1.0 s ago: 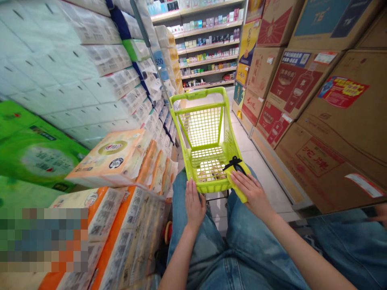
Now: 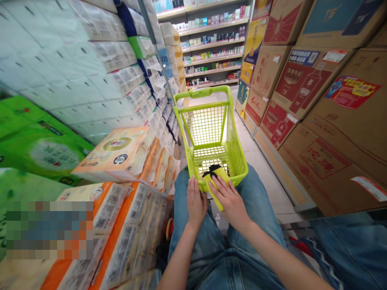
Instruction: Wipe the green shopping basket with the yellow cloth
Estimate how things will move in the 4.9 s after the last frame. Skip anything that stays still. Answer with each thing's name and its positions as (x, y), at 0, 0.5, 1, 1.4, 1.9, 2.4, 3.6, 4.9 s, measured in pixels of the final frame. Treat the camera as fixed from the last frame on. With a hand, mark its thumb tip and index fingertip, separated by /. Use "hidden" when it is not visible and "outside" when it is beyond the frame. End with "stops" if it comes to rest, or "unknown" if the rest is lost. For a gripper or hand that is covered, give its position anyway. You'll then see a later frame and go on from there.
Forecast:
yellow cloth with black trim: (216, 183) (236, 179) (215, 182) (229, 180) (231, 181) (236, 183) (244, 179) (242, 176)
left hand: (203, 193)/(196, 181) (203, 193)/(196, 180) (202, 193)/(196, 181) (202, 193)/(196, 180) (202, 195)/(196, 180) (228, 178)/(229, 167) (243, 165)/(240, 157) (202, 191)/(200, 176)
right hand: (223, 197)/(209, 183) (237, 196)/(225, 175) (219, 197)/(204, 182) (235, 197)/(218, 178) (241, 196)/(224, 182) (245, 194)/(235, 178) (254, 194)/(238, 177) (249, 195)/(239, 173)

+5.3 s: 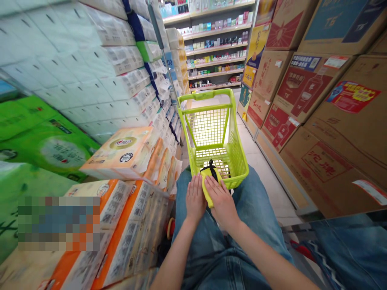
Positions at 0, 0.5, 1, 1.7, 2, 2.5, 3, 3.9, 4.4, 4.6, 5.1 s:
yellow cloth with black trim: (209, 182) (239, 177) (223, 182) (210, 183) (229, 180) (215, 180) (244, 176) (243, 175) (209, 181) (214, 183) (232, 178)
right hand: (214, 199)/(202, 180) (243, 196)/(232, 173) (234, 200)/(216, 181) (213, 199)/(202, 181) (241, 199)/(224, 178) (219, 196)/(207, 178) (252, 195)/(238, 175) (252, 196)/(237, 174) (211, 198)/(199, 180) (225, 202)/(208, 182) (235, 197)/(223, 178)

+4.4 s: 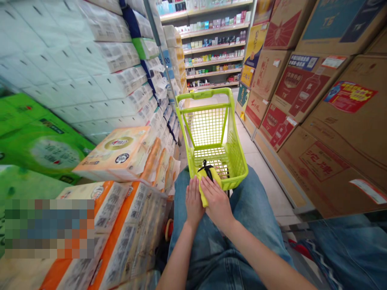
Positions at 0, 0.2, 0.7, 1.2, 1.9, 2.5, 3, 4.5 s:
yellow cloth with black trim: (208, 182) (213, 184) (231, 179) (229, 181) (208, 182) (237, 177) (221, 182) (216, 183)
right hand: (210, 199)/(198, 181) (224, 203)/(207, 183) (234, 198)/(222, 178) (235, 200)/(218, 182) (211, 201)/(197, 184) (239, 195)/(226, 176) (230, 202)/(213, 184) (219, 201)/(206, 184)

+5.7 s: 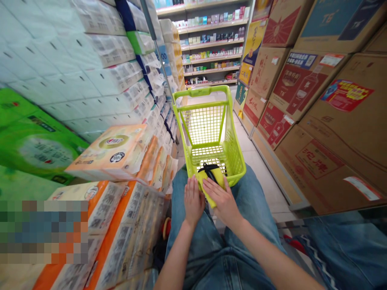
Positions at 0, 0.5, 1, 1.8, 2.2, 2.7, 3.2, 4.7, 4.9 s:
green shopping basket cart: (207, 141) (209, 140) (214, 139) (220, 127) (224, 129) (225, 133) (220, 135) (227, 134) (229, 134)
yellow cloth with black trim: (210, 182) (245, 169) (246, 167) (208, 151) (197, 153) (218, 142) (215, 144) (220, 145) (221, 145)
left hand: (200, 192)/(196, 180) (200, 192)/(197, 179) (206, 188)/(203, 176) (188, 143)/(184, 138) unknown
right hand: (217, 200)/(201, 185) (254, 186)/(238, 174) (252, 180)/(242, 176) (200, 163)/(196, 159) (196, 165)/(188, 159) (220, 151)/(209, 145) (215, 153)/(206, 148) (220, 156)/(211, 150) (221, 157)/(211, 149)

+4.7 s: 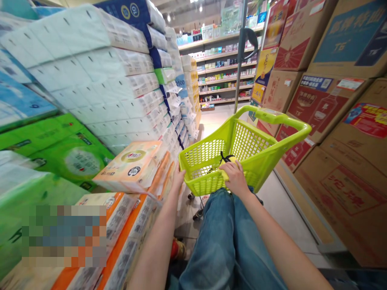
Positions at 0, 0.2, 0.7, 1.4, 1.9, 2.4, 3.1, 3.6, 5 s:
yellow cloth with black trim: (229, 167) (229, 167) (249, 158) (216, 171) (209, 174) (233, 166) (209, 174) (216, 172) (227, 168)
left hand: (187, 169)/(184, 159) (189, 172)/(188, 164) (195, 192)/(192, 175) (194, 194)/(190, 177) stops
right hand: (228, 178)/(219, 171) (229, 179)/(219, 170) (248, 171)/(245, 154) (223, 184)/(210, 172) (206, 188)/(198, 174) (237, 180)/(223, 166) (213, 189)/(201, 177) (213, 187)/(205, 173) (232, 183)/(218, 169)

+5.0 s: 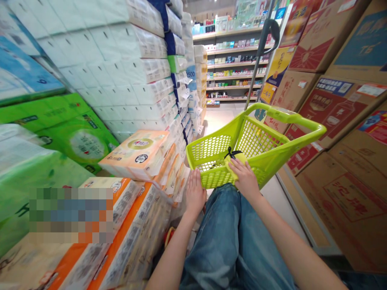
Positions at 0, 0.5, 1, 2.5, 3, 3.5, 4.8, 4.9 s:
green shopping basket cart: (244, 151) (245, 149) (246, 149) (250, 169) stops
yellow cloth with black trim: (236, 164) (242, 161) (242, 158) (209, 192) (252, 182) (216, 190) (217, 190) (208, 193)
left hand: (201, 188)/(199, 169) (200, 189)/(198, 169) (202, 185)/(199, 166) (198, 210)/(195, 192) stops
right hand: (240, 179)/(227, 164) (241, 175)/(231, 162) (242, 172)/(232, 160) (206, 208)/(197, 191) (249, 200)/(238, 179) (218, 209)/(204, 192) (213, 208)/(203, 190) (205, 212)/(194, 194)

